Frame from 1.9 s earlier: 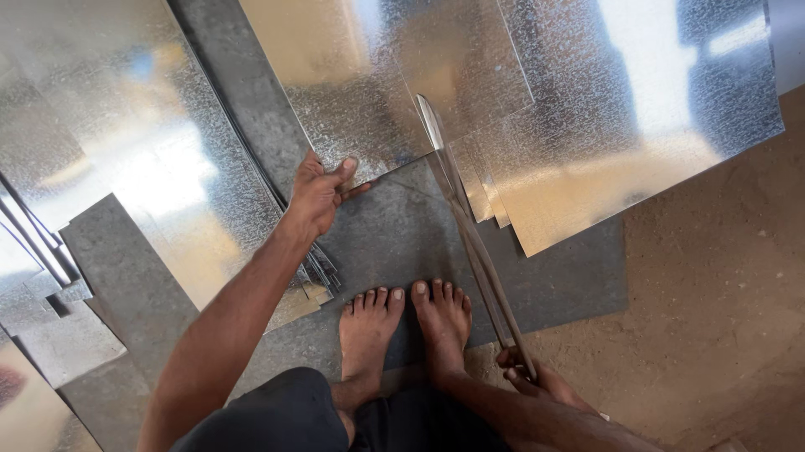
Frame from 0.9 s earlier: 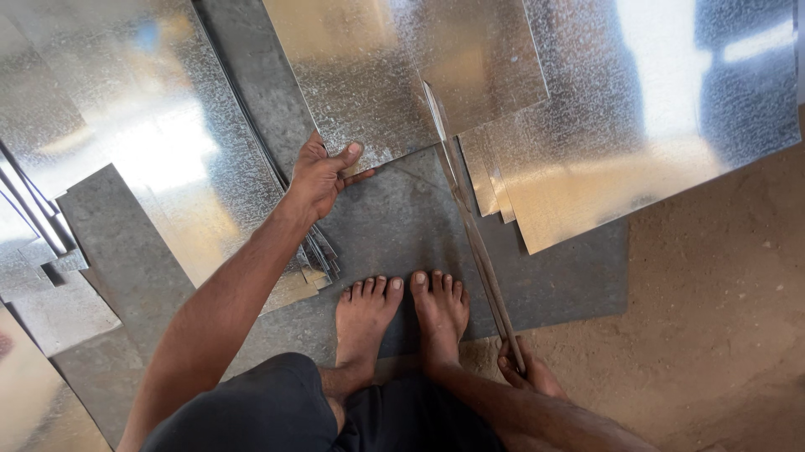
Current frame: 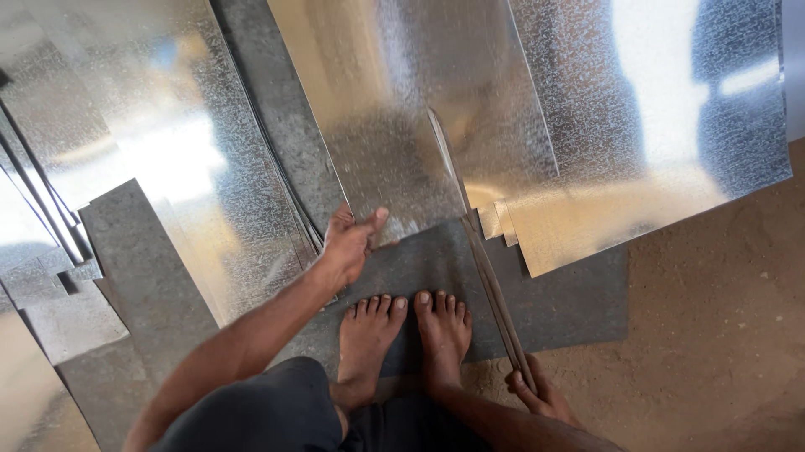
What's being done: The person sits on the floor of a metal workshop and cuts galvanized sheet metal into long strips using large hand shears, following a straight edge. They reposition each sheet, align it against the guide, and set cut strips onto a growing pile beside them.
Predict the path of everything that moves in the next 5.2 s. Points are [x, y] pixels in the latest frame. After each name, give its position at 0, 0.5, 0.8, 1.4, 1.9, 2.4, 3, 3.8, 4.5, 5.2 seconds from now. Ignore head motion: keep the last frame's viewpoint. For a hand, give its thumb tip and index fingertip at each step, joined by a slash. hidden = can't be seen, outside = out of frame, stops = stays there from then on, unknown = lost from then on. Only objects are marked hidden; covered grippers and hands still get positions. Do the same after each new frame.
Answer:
large hand shears: [479, 251] [477, 255] [473, 250] [471, 240] [450, 183] [446, 172] [431, 139] hidden hidden outside
narrow galvanized metal sheet: [415, 100] [413, 102] [418, 131] [436, 132] [450, 79] stops
galvanized metal strip: hidden hidden hidden hidden [373, 166] [367, 149] [364, 145] [356, 137] [355, 146] [327, 123]
left hand: [383, 207]/[376, 196] [389, 224]/[384, 215] [381, 240]/[381, 230] [394, 256]/[389, 242] [392, 262]/[390, 238] [389, 251]/[388, 238] [391, 250]/[386, 248] [389, 256]/[393, 241] [387, 263]/[390, 247] [357, 245]/[356, 233]
right hand: [514, 369]/[509, 372] [507, 373]/[506, 375] [504, 369]/[508, 374] [502, 359]/[509, 361] [503, 340]/[502, 312] [486, 316]/[485, 313] [472, 282]/[479, 269] [465, 227]/[465, 222] [440, 177]/[442, 167] [417, 146]/[429, 141]

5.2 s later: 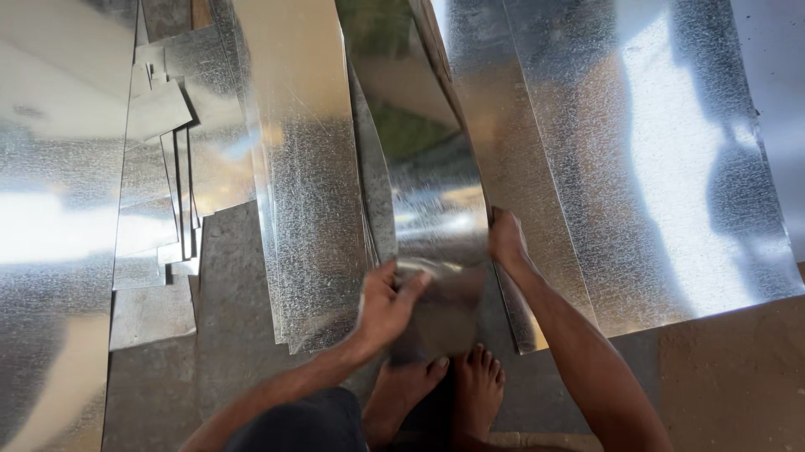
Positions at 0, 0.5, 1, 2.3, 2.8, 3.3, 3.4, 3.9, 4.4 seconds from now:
large hand shears: [450, 94] [464, 242] [461, 254] [461, 254] [461, 254] [461, 254] [461, 254] [474, 314] [510, 336]
narrow galvanized metal sheet: [513, 169] [513, 169] [507, 177] [331, 165] hidden hidden hidden hidden hidden
galvanized metal strip: [428, 182] [314, 167] [308, 161] hidden hidden hidden hidden hidden hidden
wide scored galvanized metal sheet: [654, 157] [654, 157] [654, 157] [654, 157] [646, 188] [586, 185] [574, 182] [506, 152] [514, 149]
left hand: [426, 279]/[425, 270] [306, 252]/[302, 246] [345, 275]/[326, 241] [394, 330]/[389, 310] [303, 260]/[264, 233] [463, 282]/[466, 285] [457, 287]/[462, 290] [421, 287]/[422, 286] [425, 211]/[424, 208]
right hand: [473, 222]/[482, 220] [483, 365]/[509, 360] [531, 309]/[583, 266] [535, 281]/[548, 272] [679, 323]/[671, 326] [565, 354]/[550, 355] [570, 346]/[556, 348] [464, 347]/[488, 332] [466, 369]/[472, 351]

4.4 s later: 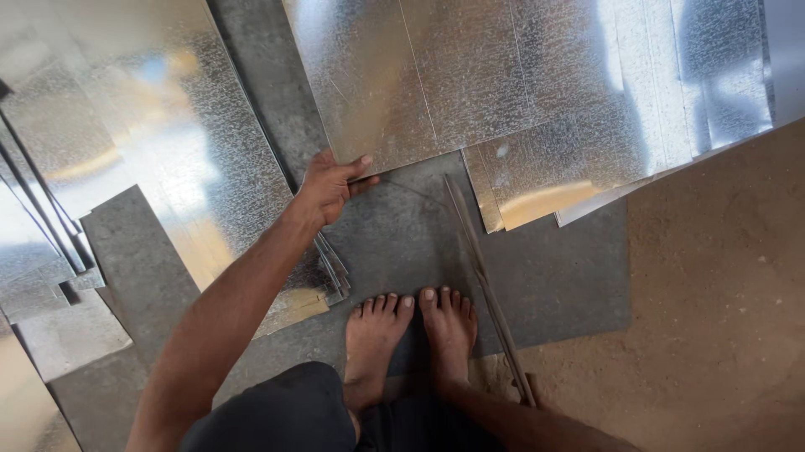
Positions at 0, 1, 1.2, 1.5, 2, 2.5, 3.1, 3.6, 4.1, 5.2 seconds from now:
large hand shears: [488, 291] [475, 251] [474, 250] [478, 251] [476, 256] [474, 254] [470, 242] [462, 224] [445, 186] [416, 127]
wide scored galvanized metal sheet: [459, 63] [473, 114] [475, 117] [476, 111] [474, 108] [476, 122] [479, 125] [512, 116] [516, 108] [516, 108]
galvanized metal strip: hidden hidden hidden hidden hidden hidden hidden [372, 174] [375, 180] [364, 160]
left hand: [367, 153]/[365, 147] [376, 195]/[373, 177] [376, 197]/[371, 177] [371, 178]/[370, 169] [379, 181]/[369, 167] [390, 230]/[383, 216] [370, 214]/[366, 202] [392, 257]/[388, 240] [389, 258]/[386, 236] [384, 263]/[387, 245]
right hand: [446, 319]/[450, 298] [498, 379]/[497, 366] [497, 379]/[498, 367] [508, 371]/[507, 362] [503, 374]/[505, 387] [502, 369]/[518, 385] [504, 366]/[509, 368] [503, 345]/[506, 334] [499, 327]/[500, 299] [470, 261]/[470, 241]

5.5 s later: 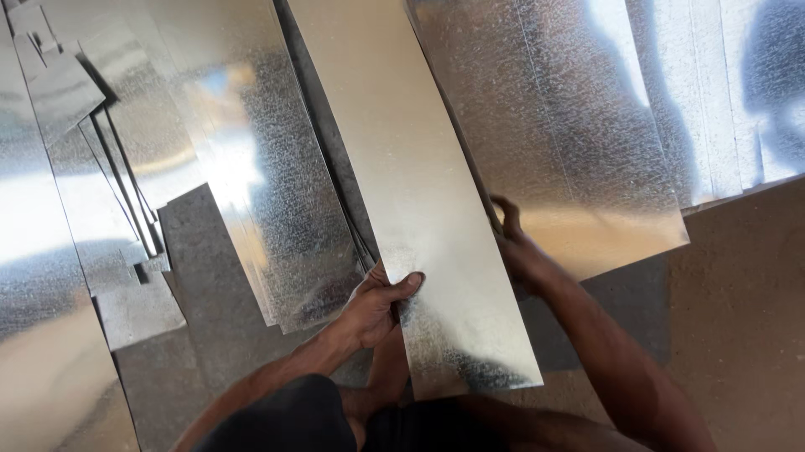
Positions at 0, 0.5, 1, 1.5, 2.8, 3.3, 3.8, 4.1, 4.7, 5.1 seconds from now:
large hand shears: [455, 126] [441, 113] hidden hidden [442, 242] [442, 242] [442, 242] [470, 290] [505, 266] [516, 283]
wide scored galvanized metal sheet: [560, 132] [560, 132] [560, 132] [560, 132] [560, 132] [560, 132] [502, 159] [457, 121] [459, 98] [465, 114]
galvanized metal strip: [413, 188] [398, 174] [402, 177] [403, 200] [253, 159] [266, 148] stops
left hand: [415, 274]/[418, 255] [411, 274]/[414, 252] [414, 277]/[419, 259] [411, 282]/[413, 269] [261, 235]/[246, 226] [430, 288]/[437, 270] [440, 263]/[443, 254] [405, 237]/[406, 228] [397, 161]/[404, 160] [413, 192]/[407, 182]
right hand: [491, 241]/[495, 228] [475, 236]/[481, 222] [458, 178]/[463, 168] [451, 142]/[458, 142] [591, 277]/[582, 276] [638, 264]/[633, 264] [579, 290]/[574, 301] [502, 315]/[512, 305] [502, 373]/[514, 361] [500, 386]/[501, 379]

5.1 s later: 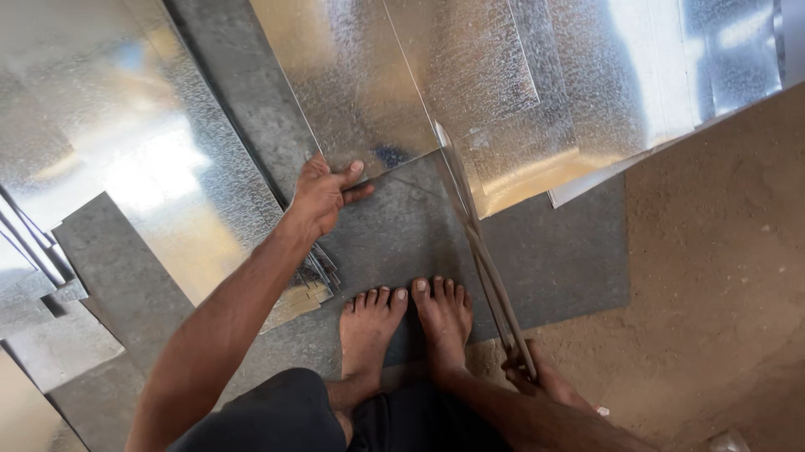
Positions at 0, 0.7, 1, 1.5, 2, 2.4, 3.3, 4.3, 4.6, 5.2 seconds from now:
large hand shears: [481, 251] [475, 236] [475, 235] [477, 240] [477, 235] [474, 239] [471, 221] [446, 169] [441, 155] [421, 120]
wide scored galvanized metal sheet: [400, 69] [405, 77] [404, 77] [402, 65] [414, 91] [407, 93] [412, 124] [440, 96] stops
left hand: [358, 165]/[350, 154] [362, 176]/[352, 165] [362, 177]/[354, 164] [361, 163]/[357, 157] [377, 212]/[370, 192] [383, 220]/[377, 206] [377, 224]/[371, 208] [394, 259]/[395, 245] [393, 253]/[393, 238] [390, 268]/[387, 274]
right hand: [475, 356]/[475, 347] [503, 357]/[504, 349] [507, 354]/[505, 352] [507, 353]/[516, 365] [520, 352]/[517, 336] [506, 345]/[518, 365] [517, 347]/[514, 356] [499, 318]/[497, 291] [493, 299]/[490, 287] [491, 269]/[491, 250]

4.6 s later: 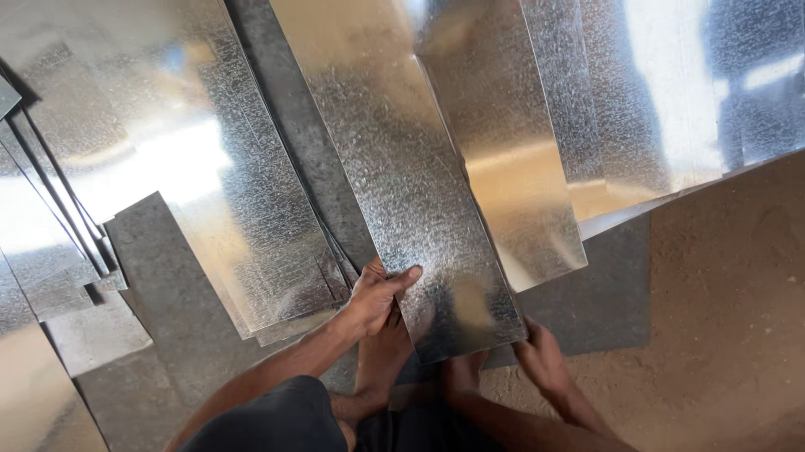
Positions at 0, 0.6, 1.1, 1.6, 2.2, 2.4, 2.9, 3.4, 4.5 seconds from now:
large hand shears: [470, 182] [454, 149] hidden hidden hidden hidden hidden [423, 236] [473, 352]
wide scored galvanized metal sheet: [501, 138] [501, 138] [501, 138] [501, 138] [501, 138] [501, 138] [501, 138] [501, 138] [340, 122]
galvanized metal strip: [400, 176] [392, 179] [386, 180] [385, 179] [385, 181] [393, 210] [357, 187] [194, 148] [177, 170]
left hand: [419, 272]/[420, 257] [414, 285]/[410, 291] [407, 288]/[410, 273] [408, 283]/[412, 272] [412, 288]/[414, 274] [410, 305]/[415, 290] [375, 275]/[370, 269] [241, 243]/[237, 229] [342, 249]/[331, 216]
right hand: [510, 324]/[507, 312] [510, 295]/[510, 276] [481, 248]/[489, 217] [486, 211]/[463, 208] [460, 189]/[453, 182] [458, 145]/[446, 147] [441, 177]/[452, 169] [461, 338]/[492, 326] [448, 256]/[447, 258]

